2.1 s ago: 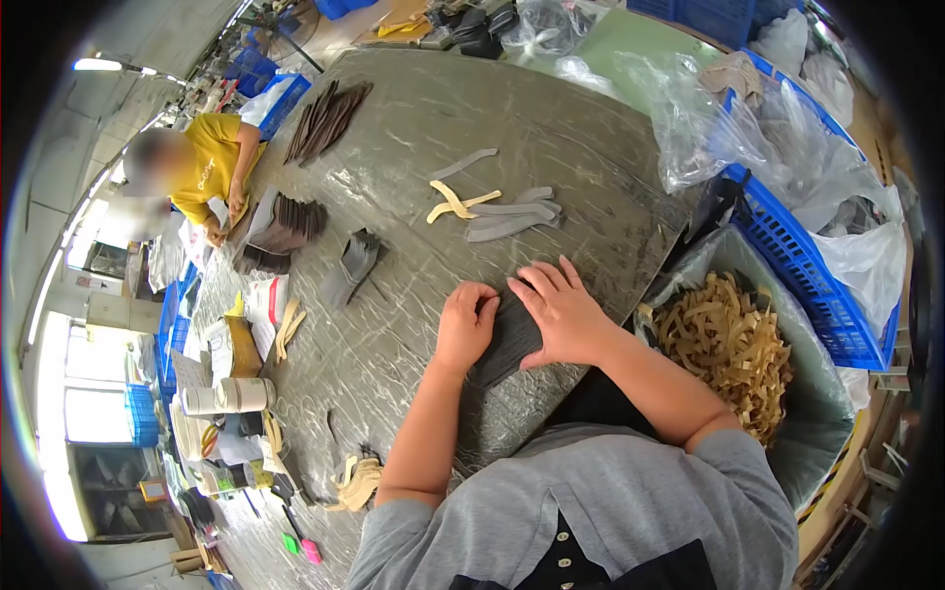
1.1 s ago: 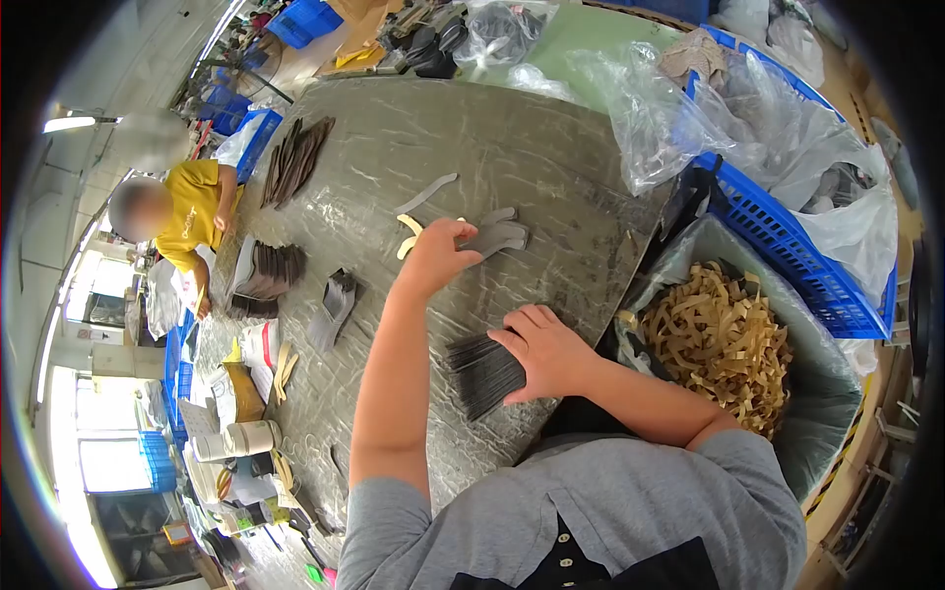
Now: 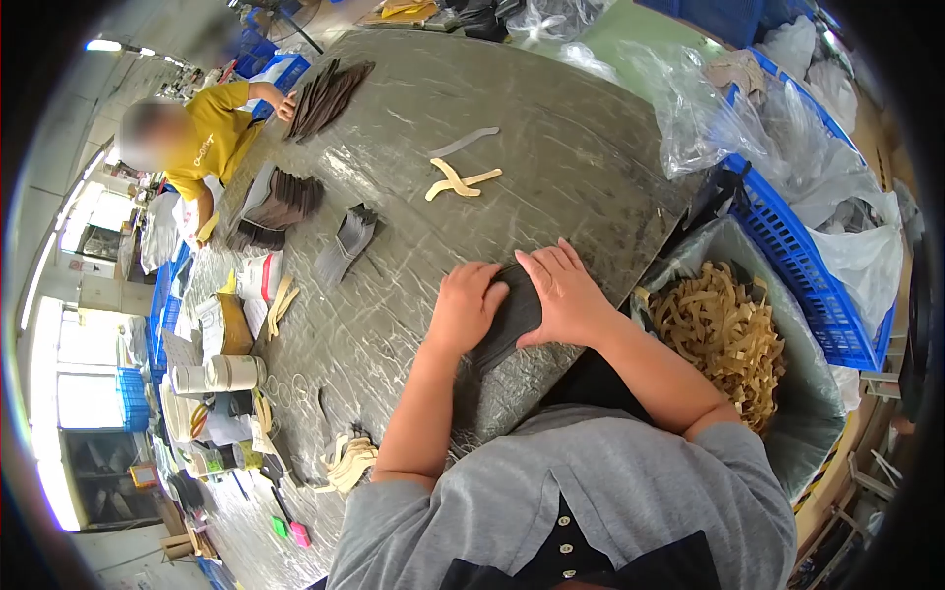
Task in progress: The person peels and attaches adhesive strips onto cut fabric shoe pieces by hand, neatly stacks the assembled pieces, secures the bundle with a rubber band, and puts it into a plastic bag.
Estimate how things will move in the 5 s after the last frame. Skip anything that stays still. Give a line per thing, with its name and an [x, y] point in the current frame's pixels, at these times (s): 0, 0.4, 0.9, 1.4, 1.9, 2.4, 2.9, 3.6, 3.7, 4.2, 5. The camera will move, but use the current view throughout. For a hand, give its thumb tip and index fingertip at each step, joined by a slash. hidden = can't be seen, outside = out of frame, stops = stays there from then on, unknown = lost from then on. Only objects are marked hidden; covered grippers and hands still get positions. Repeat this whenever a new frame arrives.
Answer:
thick stack of dark grey fabric strips: [506, 313] [511, 302] [506, 325] [503, 323] [497, 344] [494, 345] [494, 350] [497, 337] [495, 339] [493, 336] [421, 334]
left hand: [507, 301]/[491, 262] [517, 348]/[493, 271] [510, 372]/[479, 296] [496, 371]/[481, 304] [463, 322]/[468, 308] [459, 301]/[470, 295] [480, 317]/[485, 308] [507, 385]/[471, 306] [507, 386]/[468, 307] [509, 381]/[464, 300] [279, 441]/[277, 438]
right hand: [525, 342]/[522, 256] [524, 333]/[514, 264] [525, 353]/[511, 284] [524, 348]/[510, 287] [523, 365]/[496, 301] [523, 364]/[499, 309] [523, 371]/[494, 303] [520, 366]/[490, 291] [516, 366]/[479, 290] [516, 365]/[481, 291] [455, 373]/[420, 305]

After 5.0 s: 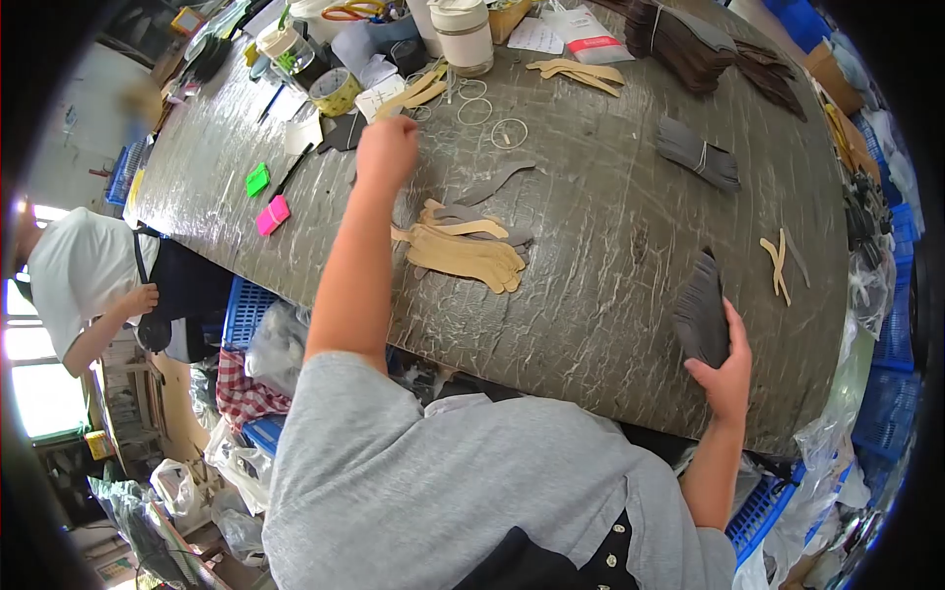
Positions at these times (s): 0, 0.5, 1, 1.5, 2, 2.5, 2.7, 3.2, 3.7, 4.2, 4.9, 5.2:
thick stack of dark grey fabric strips: [701, 311] [671, 289] [671, 292] [715, 329] [616, 418] [747, 347] [784, 393] [764, 406] [724, 364] [717, 342] [725, 393] [733, 420]
thin pale rubber band: [415, 133] [412, 70] [635, 258] [699, 378] [657, 428] [741, 362] [773, 412] [767, 407] [734, 356] [720, 342] [726, 394] [732, 421]
clear plastic bag: [827, 442] [827, 442] [827, 442] [827, 442] [827, 442] [827, 442] [827, 442] [827, 442] [824, 409] [770, 352] [838, 523] [788, 446]
left hand: [412, 132]/[411, 126] [406, 61]/[408, 62] [628, 256]/[619, 253] [641, 401]/[646, 378] [689, 361]/[673, 346] [701, 410]/[721, 412] [686, 330]/[691, 326] [774, 408]/[772, 391] [749, 337]/[746, 337] [736, 317]/[745, 320] [760, 398]/[763, 379] [757, 427]/[766, 404]
right hand: [684, 366]/[722, 299] [669, 352]/[657, 273] [691, 364]/[651, 266] [706, 383]/[722, 311] [642, 482]/[629, 384] [724, 377]/[759, 351] [760, 423]/[787, 399] [747, 452]/[789, 431] [780, 438]/[795, 412] [755, 452]/[768, 440] unknown

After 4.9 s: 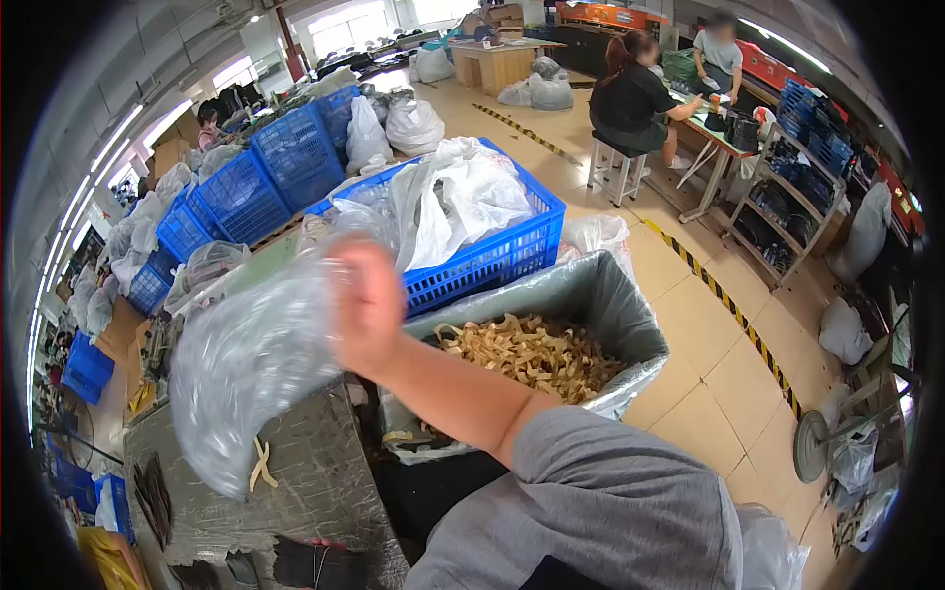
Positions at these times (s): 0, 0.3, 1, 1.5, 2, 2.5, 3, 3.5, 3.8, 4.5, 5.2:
thick stack of dark grey fabric strips: [320, 566] [321, 564] [332, 479] [279, 489] [222, 395] hidden hidden hidden hidden hidden hidden
clear plastic bag: [254, 361] [321, 380] [342, 406] [276, 494] [235, 362] [267, 326] stops
few curved tan-backed grey strips: [261, 463] [261, 463] [261, 463] [261, 463] [261, 463] [261, 463] [272, 458] [274, 472] [285, 497] [343, 580] [331, 587]
single grey curved strip: [236, 461] [236, 461] [236, 461] [236, 461] [236, 461] [236, 461] [236, 461] [270, 474] [277, 505] hidden hidden
left hand: [295, 557]/[293, 522] [302, 563]/[297, 523] [295, 490]/[305, 479] [288, 485]/[297, 462] [256, 383]/[251, 373] [315, 515]/[306, 510] [260, 467]/[239, 475] [268, 482]/[274, 482] [272, 511]/[278, 503] outside outside
right hand: [312, 282]/[319, 283] [372, 468]/[376, 464] [334, 525]/[330, 518] outside [241, 368]/[232, 361] [329, 548]/[323, 571] [261, 434]/[251, 444] [269, 474]/[273, 479] [271, 492]/[274, 501] [319, 579]/[337, 589] outside

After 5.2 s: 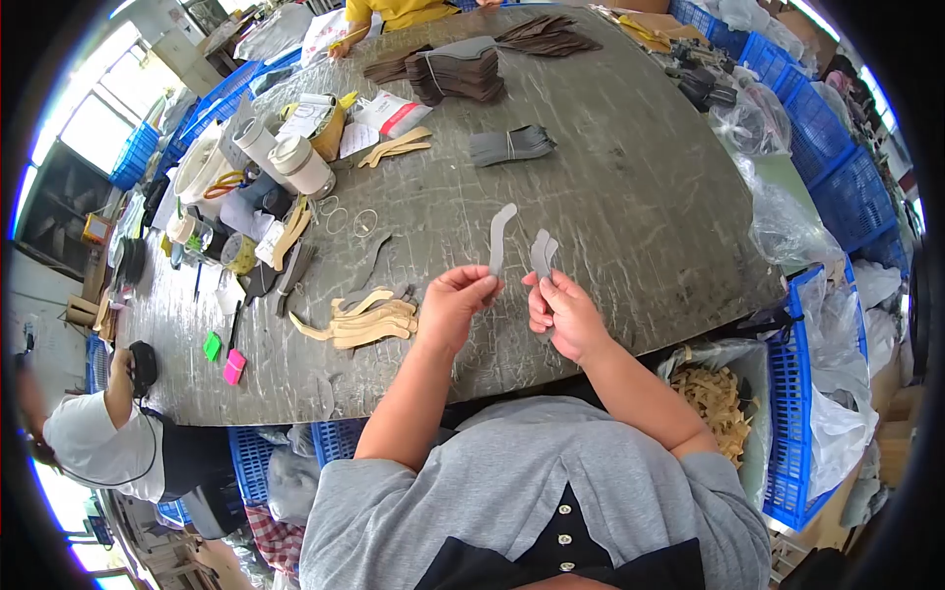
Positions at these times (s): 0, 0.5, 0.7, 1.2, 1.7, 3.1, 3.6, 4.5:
few curved tan-backed grey strips: [540, 265] [488, 197] [452, 140] [524, 90] [545, 127] [498, 244] [483, 247] [514, 199]
small bunch of tan-backed strips: [396, 146] [396, 146] [396, 146] [407, 145] [451, 200] [516, 274] [532, 263] [532, 272]
single dark brown-grey shoe piece: hidden hidden hidden hidden hidden hidden [511, 254] [375, 165]
left hand: [489, 278]/[488, 271] [513, 270]/[512, 251] [492, 244]/[494, 234] [394, 149]/[398, 138] [455, 190]/[459, 180] [506, 283]/[510, 257] [475, 263]/[484, 239] [513, 159]/[499, 130]
right hand: [542, 278]/[526, 282] [522, 251]/[506, 248] [507, 215]/[491, 204] [520, 194]/[508, 188] [507, 205]/[484, 213] [534, 276]/[523, 254] [536, 278]/[535, 236] [530, 278]/[526, 252]

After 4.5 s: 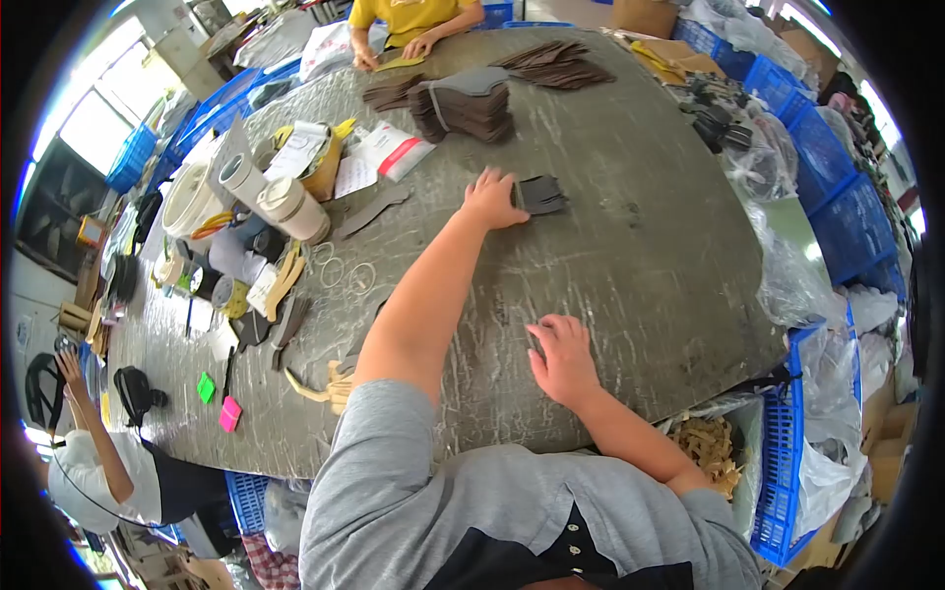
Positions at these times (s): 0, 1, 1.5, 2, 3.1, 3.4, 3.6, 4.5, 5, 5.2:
bundle of grey fabric shoe pieces: [524, 198] [561, 327] [579, 384] [606, 333] [522, 318] [517, 324] [514, 334] [519, 312] [529, 331] [529, 334]
thin pale rubber band: [520, 196] [567, 322] [507, 327] [461, 306] [498, 232] stops
left hand: [521, 214]/[507, 179] [564, 333]/[557, 329] [510, 333]/[511, 333] [447, 317]/[438, 318] [495, 330]/[492, 317] [488, 288]/[484, 283] [459, 274]/[460, 272] [525, 309]/[500, 262] [531, 386]/[490, 326] [515, 389]/[484, 338]
right hand: [535, 354]/[533, 328] [562, 361]/[583, 316] [611, 416]/[598, 362] [635, 368]/[624, 310] [531, 355]/[544, 296] [531, 360]/[537, 307] [531, 363]/[533, 317] [520, 343]/[527, 273] [524, 389]/[534, 316] [523, 402]/[528, 329]

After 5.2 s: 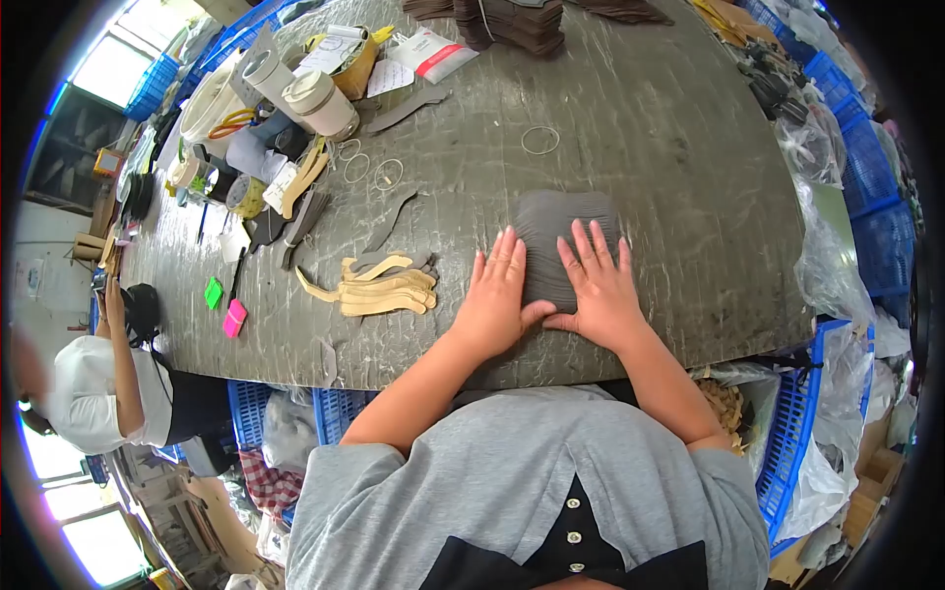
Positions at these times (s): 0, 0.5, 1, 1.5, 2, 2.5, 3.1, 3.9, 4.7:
large pile of tan-backed grey strips: [387, 292] [387, 292] [387, 292] [384, 294] [393, 294] [462, 297] [479, 309] [485, 305] [486, 302]
left hand: [542, 304]/[515, 244] [408, 281]/[404, 271] [395, 290]/[394, 281] [364, 301]/[358, 286] [393, 310]/[383, 296] [448, 322]/[441, 303] [445, 274]/[454, 255] [446, 262]/[443, 239] [454, 285]/[453, 287]
right hand: [548, 321]/[564, 241] [753, 398]/[782, 127] unknown

